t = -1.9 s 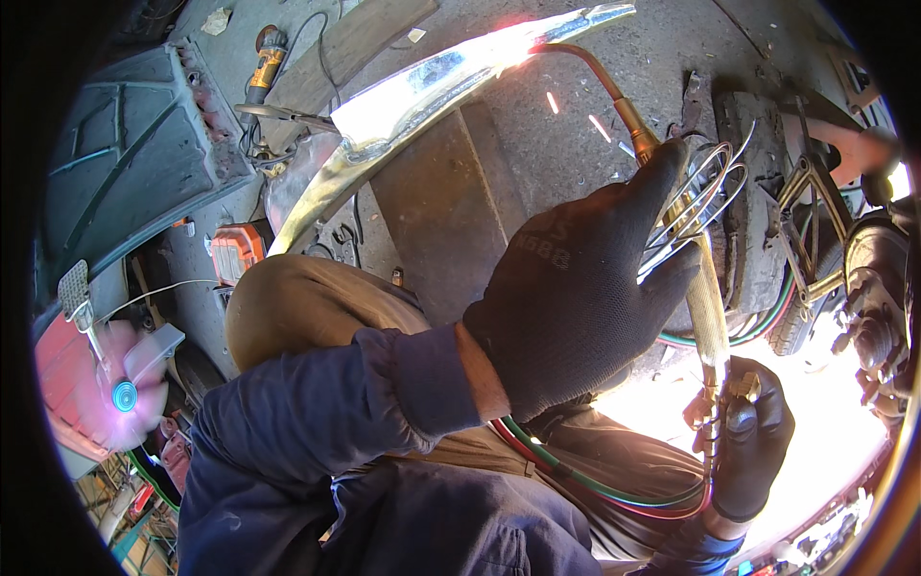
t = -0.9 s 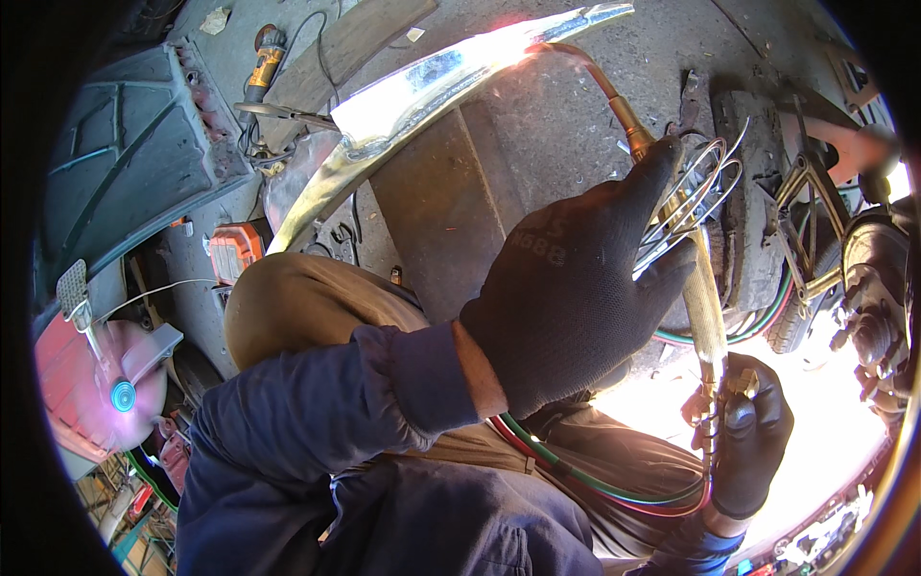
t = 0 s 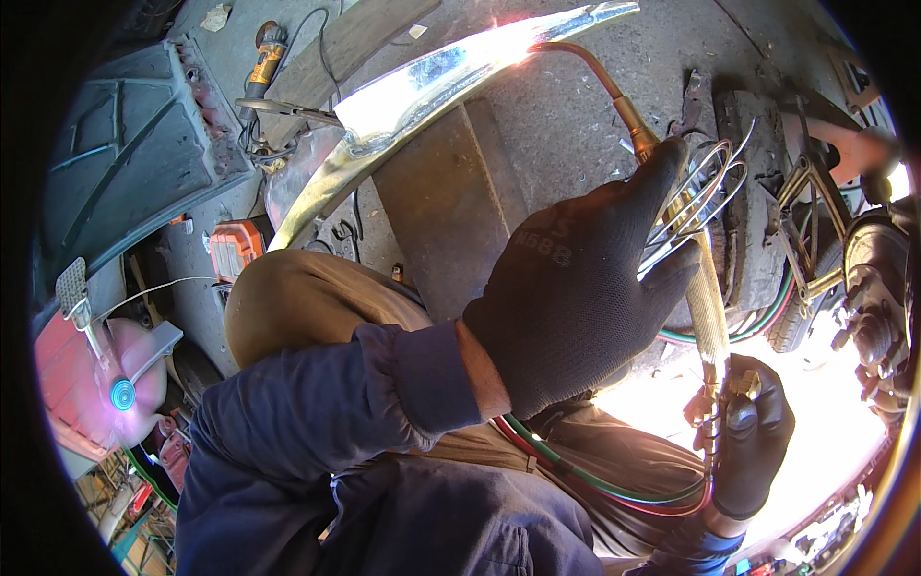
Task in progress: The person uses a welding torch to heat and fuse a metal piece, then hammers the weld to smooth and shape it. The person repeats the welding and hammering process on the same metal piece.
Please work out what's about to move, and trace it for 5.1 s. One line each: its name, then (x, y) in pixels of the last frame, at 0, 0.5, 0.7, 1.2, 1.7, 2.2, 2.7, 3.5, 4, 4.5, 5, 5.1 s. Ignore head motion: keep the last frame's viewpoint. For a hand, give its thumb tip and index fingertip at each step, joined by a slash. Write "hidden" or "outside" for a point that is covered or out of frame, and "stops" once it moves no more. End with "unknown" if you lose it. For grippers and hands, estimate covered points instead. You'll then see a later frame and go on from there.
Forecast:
left hand: (681, 260)/(675, 154) (680, 260)/(672, 151) (681, 262)/(670, 154) (677, 260)/(666, 151) (673, 265)/(666, 154) (674, 262)/(666, 152) (676, 260)/(670, 147) (671, 265)/(664, 156) (668, 268)/(658, 160) stops

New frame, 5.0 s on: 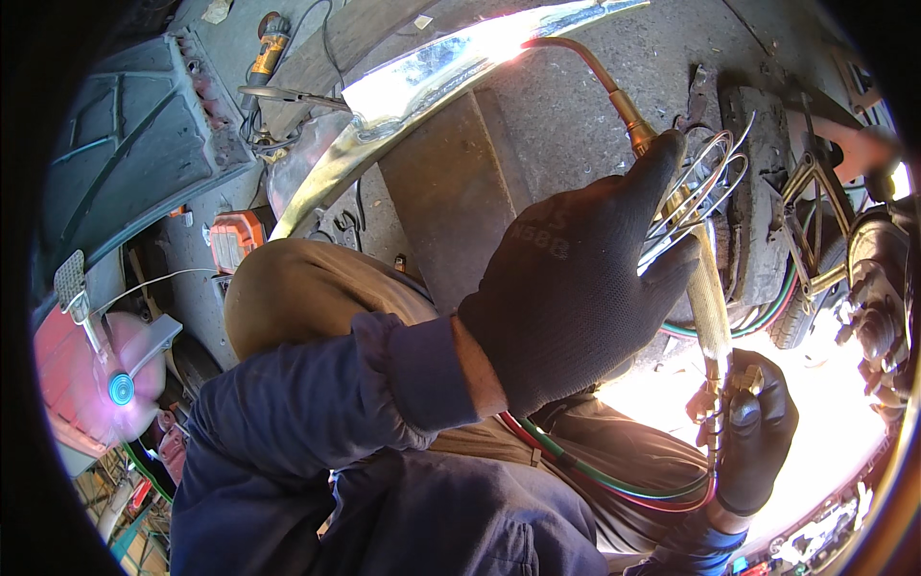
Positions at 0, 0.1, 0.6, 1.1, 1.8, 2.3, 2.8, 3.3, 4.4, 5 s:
brass gas welding torch: (688, 230) (689, 231) (687, 231) (684, 230) (664, 242) (727, 232) (754, 233) (779, 237) (773, 228) (776, 217)
looped bundle of filler wire: (692, 196) (692, 197) (690, 195) (687, 196) (668, 240) (611, 357) (559, 324) (147, 136) (336, 246) (334, 202)
left hand: (679, 259)/(668, 151) (680, 258)/(670, 149) (677, 255)/(668, 144) (676, 259)/(665, 147) (660, 297)/(662, 177) (630, 401)/(631, 327) (532, 406)/(536, 388) (166, 239)/(188, 209) (304, 312)/(300, 277) (260, 282)/(271, 221)
right hand: (754, 393)/(732, 353) (754, 394)/(732, 354) (751, 392)/(730, 355) (751, 396)/(731, 354) (747, 412)/(721, 375) (775, 379)/(749, 358) (792, 377)/(766, 353) (800, 389)/(775, 359) (785, 386)/(764, 365) (788, 383)/(767, 360)

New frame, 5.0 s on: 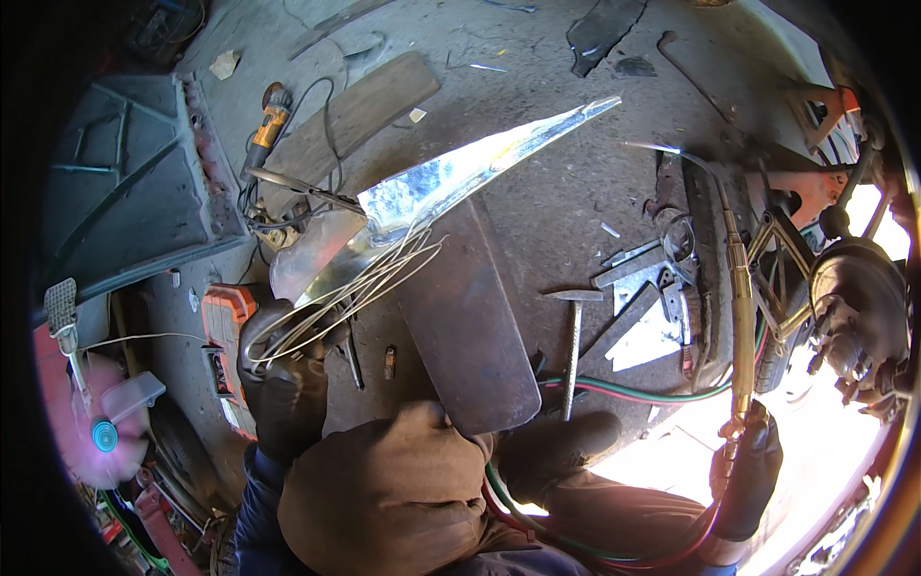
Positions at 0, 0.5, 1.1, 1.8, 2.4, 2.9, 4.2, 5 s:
brass gas welding torch: (740, 281) (750, 281) (749, 285) (752, 291) (761, 296) (768, 305) (782, 324) (809, 338)
looped bundle of filler wire: (345, 295) (355, 324) (343, 360) (366, 330) (311, 364) (381, 294) (336, 459) (239, 528)
left hand: (274, 365)/(282, 306) (301, 332)/(289, 278) (290, 402)/(301, 373) (292, 301)/(316, 285) (200, 340)/(228, 320) (314, 265)/(324, 220) (113, 422)/(259, 264) outside/(106, 372)
right hand: (767, 419)/(746, 405) (768, 430)/(750, 416) (767, 432)/(747, 418) (770, 430)/(751, 416) (773, 442)/(751, 420) (778, 447)/(754, 421) (782, 468)/(765, 435) (797, 475)/(773, 438)

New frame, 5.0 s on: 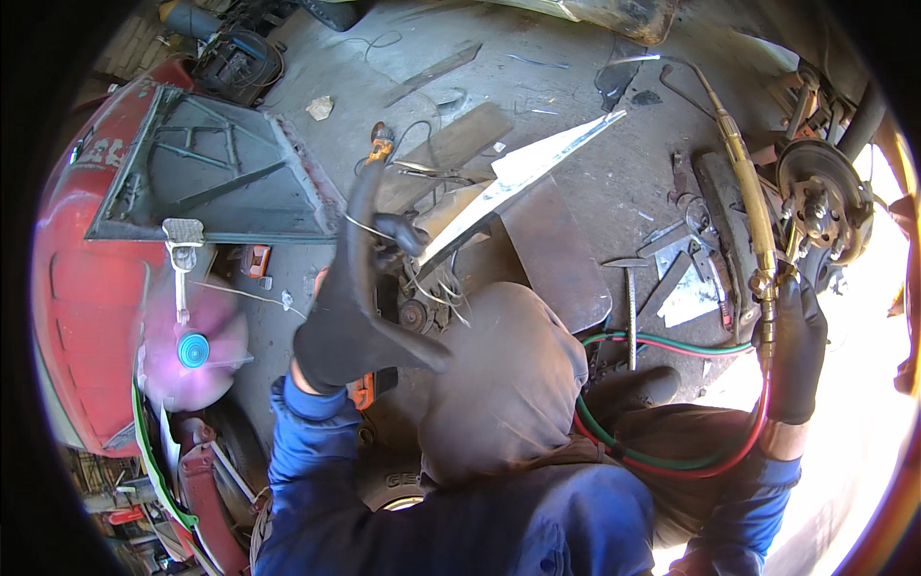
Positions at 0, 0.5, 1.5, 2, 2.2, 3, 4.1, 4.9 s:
brass gas welding torch: (747, 180) (746, 180) (737, 176) (736, 195) (725, 185) (716, 207) (678, 212) (674, 209)
looped bundle of filler wire: (424, 274) (432, 262) (404, 323) (395, 343) (372, 286) (497, 277) (507, 216) (502, 214)
left hand: (451, 379)/(370, 165) (447, 268)/(459, 231) (367, 218)/(411, 218) (387, 317)/(405, 319) (342, 296)/(409, 301) (475, 290)/(478, 293) (490, 243)/(495, 214) (486, 232)/(488, 214)
right hand: (797, 273)/(772, 268) (790, 275)/(767, 275) (787, 272)/(768, 264) (779, 281)/(761, 274) (777, 279)/(759, 274) (769, 281)/(752, 295) (747, 258)/(732, 282) (745, 251)/(730, 278)

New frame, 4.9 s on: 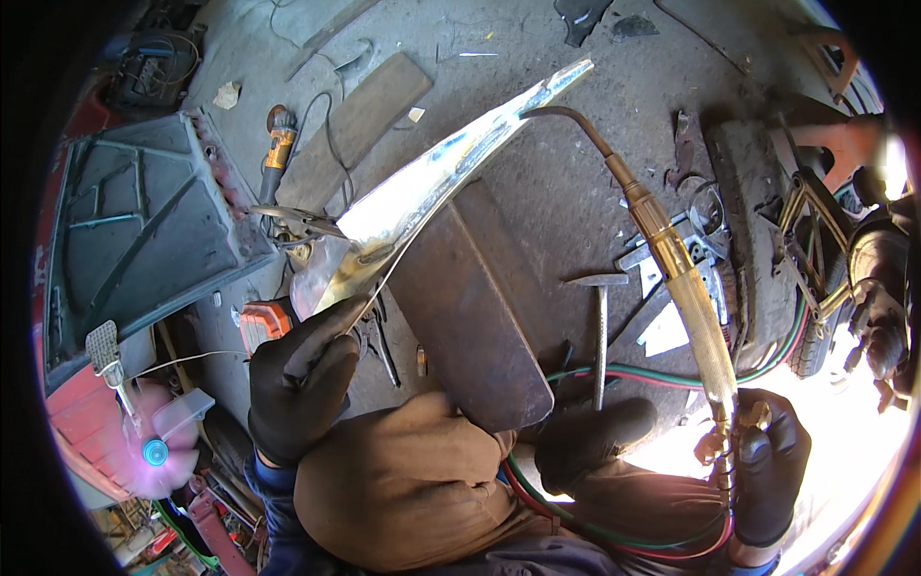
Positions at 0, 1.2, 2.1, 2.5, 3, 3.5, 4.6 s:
brass gas welding torch: (676, 271) (678, 266) (677, 267) (676, 267) (676, 266) (675, 266) (724, 357)
looped bundle of filler wire: (371, 302) (371, 303) (372, 300) (371, 301) (371, 301) (370, 300) (776, 438)
left hand: (344, 351)/(351, 307) (348, 349)/(355, 304) (346, 348)/(352, 301) (347, 348)/(353, 300) (345, 352)/(350, 303) (339, 356)/(345, 305) (726, 545)/(790, 492)
right hand: (766, 433)/(736, 400) (762, 430)/(740, 397) (764, 430)/(737, 400) (760, 430)/(738, 400) (761, 432)/(739, 401) (764, 430)/(739, 401) (792, 497)/(759, 434)

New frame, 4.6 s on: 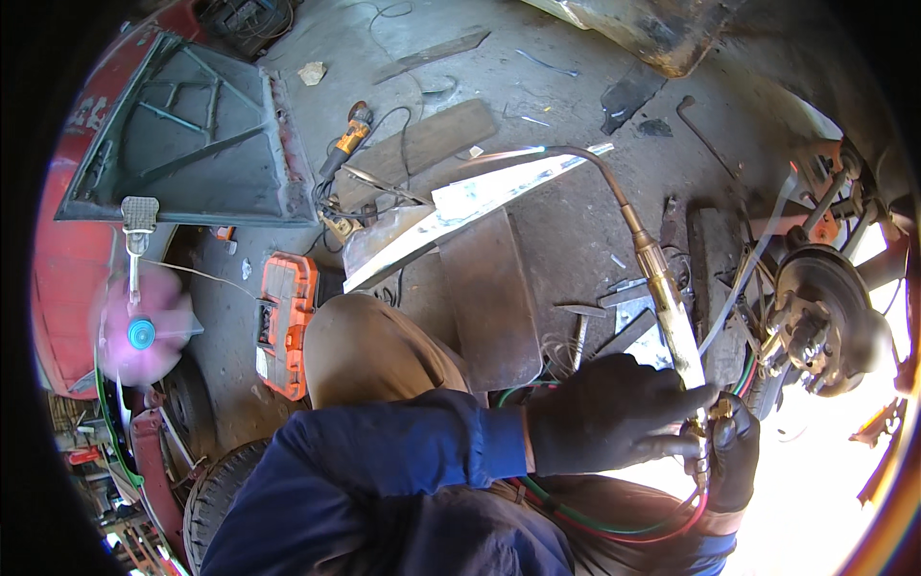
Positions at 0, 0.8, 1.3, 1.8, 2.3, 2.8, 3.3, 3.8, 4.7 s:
brass gas welding torch: (668, 310) (662, 295) (659, 278) (654, 270) (651, 263) stops
looped bundle of filler wire: (705, 346) (533, 305) (530, 300) (529, 296) (525, 292) (525, 291) (523, 292) (571, 318) (579, 320)
left hand: (686, 455)/(725, 380) (648, 333)/(668, 283) (643, 321)/(664, 265) (645, 316)/(664, 254) (647, 310)/(660, 250) (638, 305)/(654, 249) (637, 305)/(653, 251) (681, 382)/(706, 338) (681, 392)/(699, 359)
right hand: (735, 426)/(702, 401) (722, 370)/(701, 371) (721, 360)/(701, 363) (716, 356)/(696, 356) (716, 350)/(695, 351) (715, 350)/(695, 349) (715, 348)/(695, 350) (725, 357)/(711, 352) (723, 361)/(700, 365)

